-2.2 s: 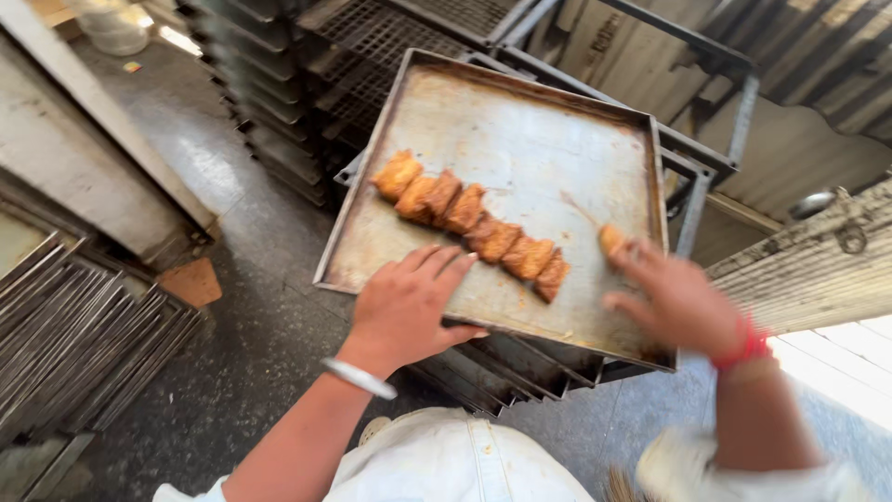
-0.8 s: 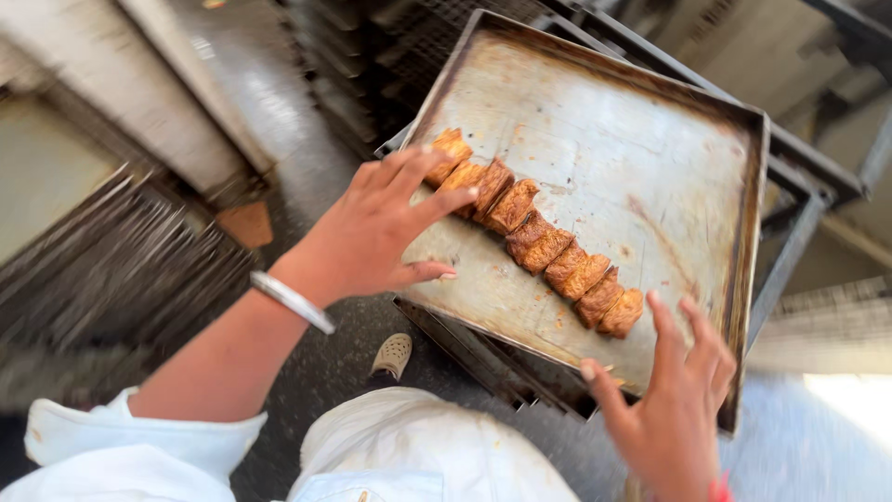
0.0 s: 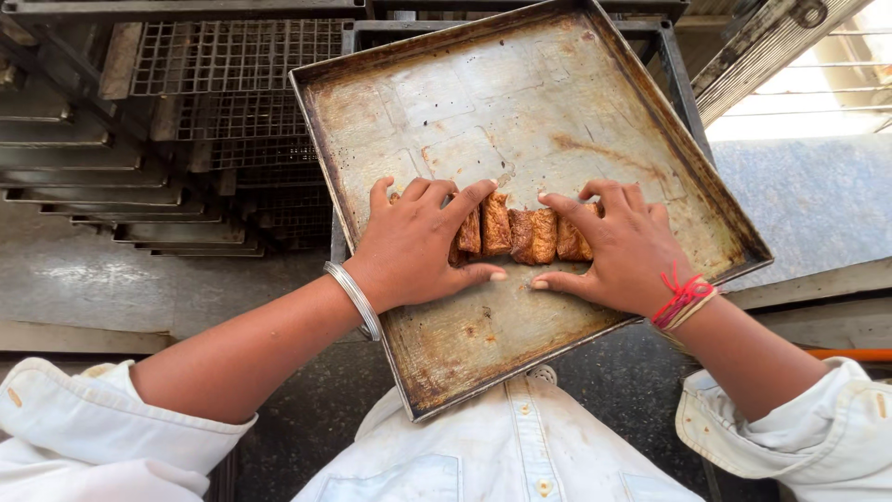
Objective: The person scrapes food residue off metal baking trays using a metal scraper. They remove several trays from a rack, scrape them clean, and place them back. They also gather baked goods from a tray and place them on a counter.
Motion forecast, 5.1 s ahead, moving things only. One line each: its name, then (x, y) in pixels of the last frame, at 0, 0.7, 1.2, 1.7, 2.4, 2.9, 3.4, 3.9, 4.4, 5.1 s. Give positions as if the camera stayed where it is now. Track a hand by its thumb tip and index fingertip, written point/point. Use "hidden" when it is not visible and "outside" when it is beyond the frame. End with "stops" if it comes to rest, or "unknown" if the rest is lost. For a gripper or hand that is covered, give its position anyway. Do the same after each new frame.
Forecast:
bunch of golden-brown pastries: (513, 231) (516, 229) (547, 225) outside outside outside outside outside outside outside
left hand: (500, 279)/(489, 184) (496, 262)/(487, 183) (529, 260)/(533, 169) outside outside outside outside outside outside outside
right hand: (539, 286)/(548, 200) (520, 273)/(534, 210) (552, 275)/(575, 208) outside outside outside outside outside outside outside

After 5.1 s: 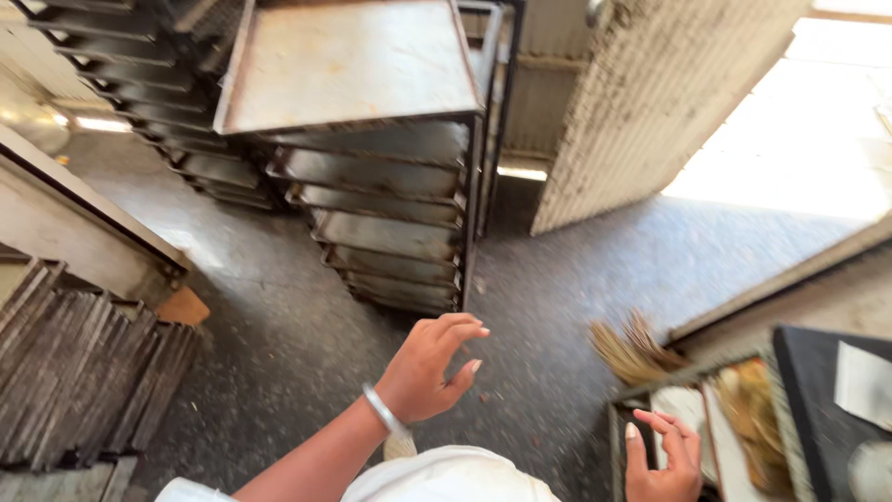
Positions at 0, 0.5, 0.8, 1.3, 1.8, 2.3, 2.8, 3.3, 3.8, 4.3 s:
square metal baking tray: (355, 56) (355, 56) (355, 56) (355, 56) (355, 56) (355, 56) (267, 20) (281, 22) (276, 22) (297, 22)
flat metal scraper: (864, 383) (864, 383) (864, 383) (728, 268) (538, 198) outside outside outside outside outside
left hand: (472, 363)/(480, 331) (342, 246)/(332, 217) (348, 217)/(336, 189) (415, 209)/(409, 181) (394, 176)/(386, 146) (288, 99)/(273, 55) (292, 102)/(282, 58) (297, 100)/(289, 89) (290, 109)/(281, 94) (319, 94)/(293, 103)
right hand: (629, 427)/(639, 411) (600, 278)/(619, 260) (732, 305)/(773, 304) (713, 332)/(729, 327) (600, 258)/(597, 254) outside (420, 59)/(415, 49) (440, 85)/(430, 81) outside outside

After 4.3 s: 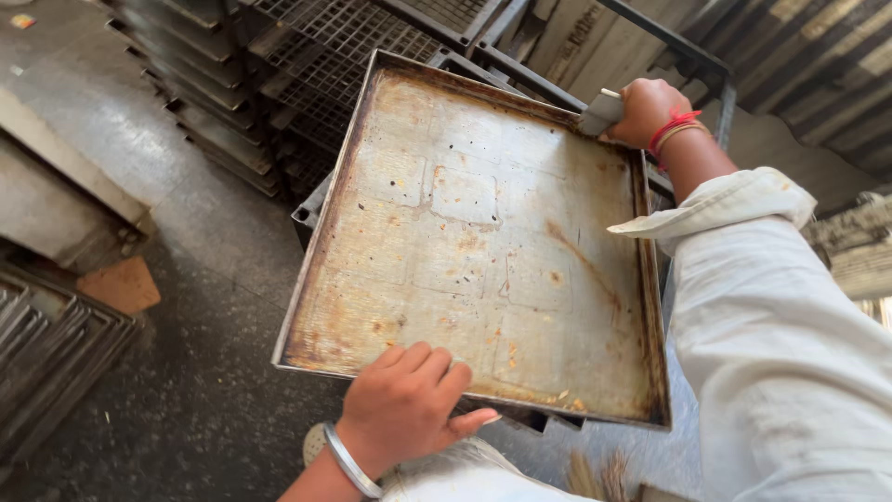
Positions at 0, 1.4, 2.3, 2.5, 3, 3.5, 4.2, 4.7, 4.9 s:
square metal baking tray: (488, 237) (472, 209) (493, 245) (496, 238) (509, 228) stops
flat metal scraper: (601, 114) (450, 266) (566, 107) (563, 140) (561, 173) stops
left hand: (494, 414)/(447, 386) (429, 375)/(436, 361) (495, 419)/(455, 378) (483, 417)/(456, 380) (396, 310)/(372, 256) (397, 321)/(371, 275) stops
right hand: (604, 139)/(617, 113) (560, 328)/(561, 320) (564, 131)/(582, 112) (568, 160)/(586, 134) (561, 192)/(582, 165) stops

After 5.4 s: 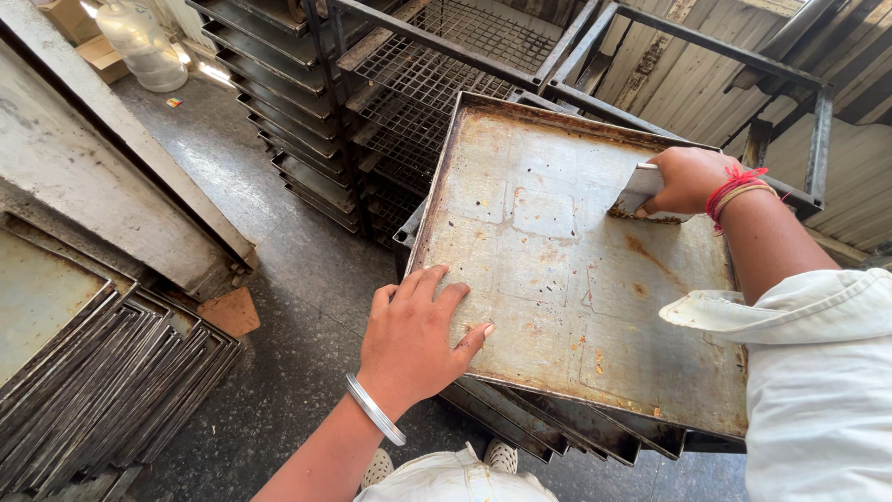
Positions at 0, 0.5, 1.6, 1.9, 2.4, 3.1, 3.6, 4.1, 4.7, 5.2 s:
square metal baking tray: (580, 251) (579, 247) (565, 236) (576, 252) (570, 246) (574, 257) (576, 264) (574, 261) (577, 258) (577, 253)
flat metal scraper: (638, 194) (641, 191) (551, 243) (576, 133) (549, 263) (527, 130) (525, 117) stops
left hand: (486, 329)/(459, 287) (456, 310)/(460, 310) (468, 324)/(444, 275) (470, 336)/(446, 286) (471, 318)/(440, 268) (478, 304)/(438, 256) (480, 308)/(440, 264) (480, 308)/(443, 264) (479, 306)/(445, 252) (480, 307)/(446, 255)
right hand: (640, 219)/(653, 190) (642, 217)/(661, 187) (575, 250)/(565, 240) (587, 146)/(594, 135) (550, 275)/(571, 251) (527, 150)/(546, 131) (526, 137)/(550, 115) stops

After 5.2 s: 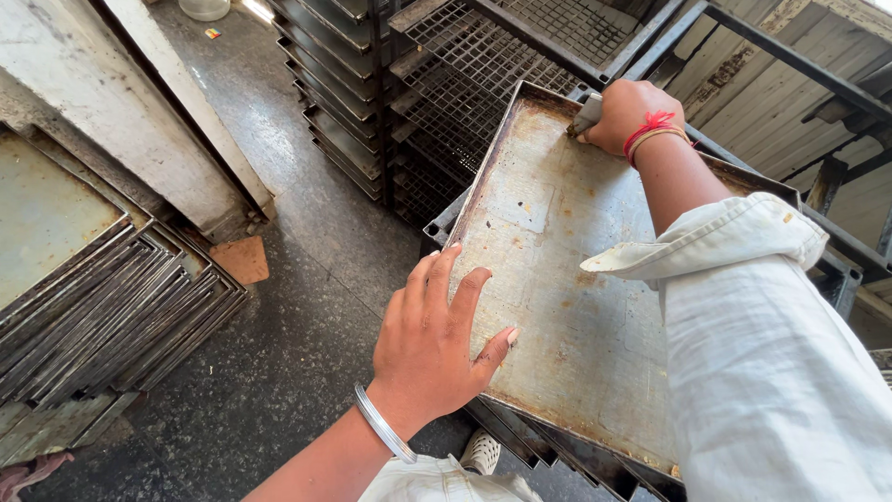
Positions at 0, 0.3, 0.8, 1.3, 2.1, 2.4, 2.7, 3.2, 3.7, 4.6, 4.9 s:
square metal baking tray: (610, 276) (607, 276) (626, 272) (626, 277) (607, 271) (579, 254) (589, 249) (589, 253) (602, 263) (604, 269) (605, 261)
flat metal scraper: (585, 116) (582, 118) (576, 124) (485, 339) (488, 362) (458, 257) (526, 105) (508, 298) (560, 129) (657, 457) (606, 287)
left hand: (508, 331)/(481, 268) (509, 335)/(481, 272) (510, 314)/(481, 255) (450, 289)/(443, 240) (386, 277)/(423, 231) (405, 289)/(415, 237) (445, 290)/(427, 246) (435, 289)/(419, 256) (434, 287)/(423, 266) (427, 280)/(418, 261) (429, 274)/(418, 255)
right hand: (582, 141)/(610, 121) (579, 142)/(607, 124) (584, 141)/(599, 132) (514, 338)/(517, 339) (505, 348)/(510, 344) (481, 264)/(480, 262) (534, 122)/(548, 112) (544, 297)/(538, 298) (566, 136)/(582, 130) (692, 465)/(660, 442) (632, 294)/(625, 289)

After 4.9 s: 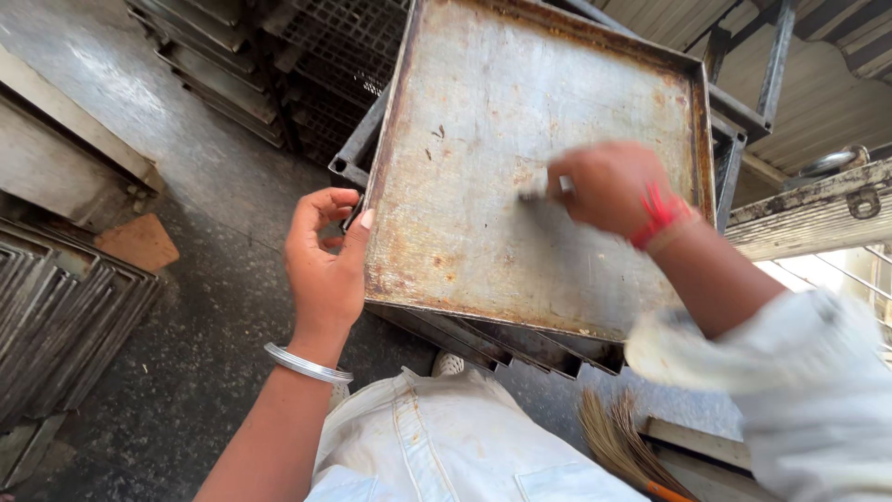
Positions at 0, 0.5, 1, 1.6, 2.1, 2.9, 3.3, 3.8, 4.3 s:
square metal baking tray: (544, 167) (552, 170) (553, 163) (554, 183) (550, 179) (601, 329) (787, 489) outside outside
flat metal scraper: (544, 197) (434, 196) outside (664, 49) (575, 287) outside outside outside outside
left hand: (371, 217)/(354, 199) (376, 207)/(362, 187) (385, 211)/(358, 172) (376, 219)/(353, 191) (393, 225)/(345, 163) (436, 334)/(447, 334) (604, 486)/(646, 464) (613, 501)/(589, 479) outside
right hand: (568, 199)/(561, 195) (451, 203)/(433, 168) (469, 25)/(477, 15) (654, 63)/(672, 52) (574, 309)/(601, 298) outside outside outside outside

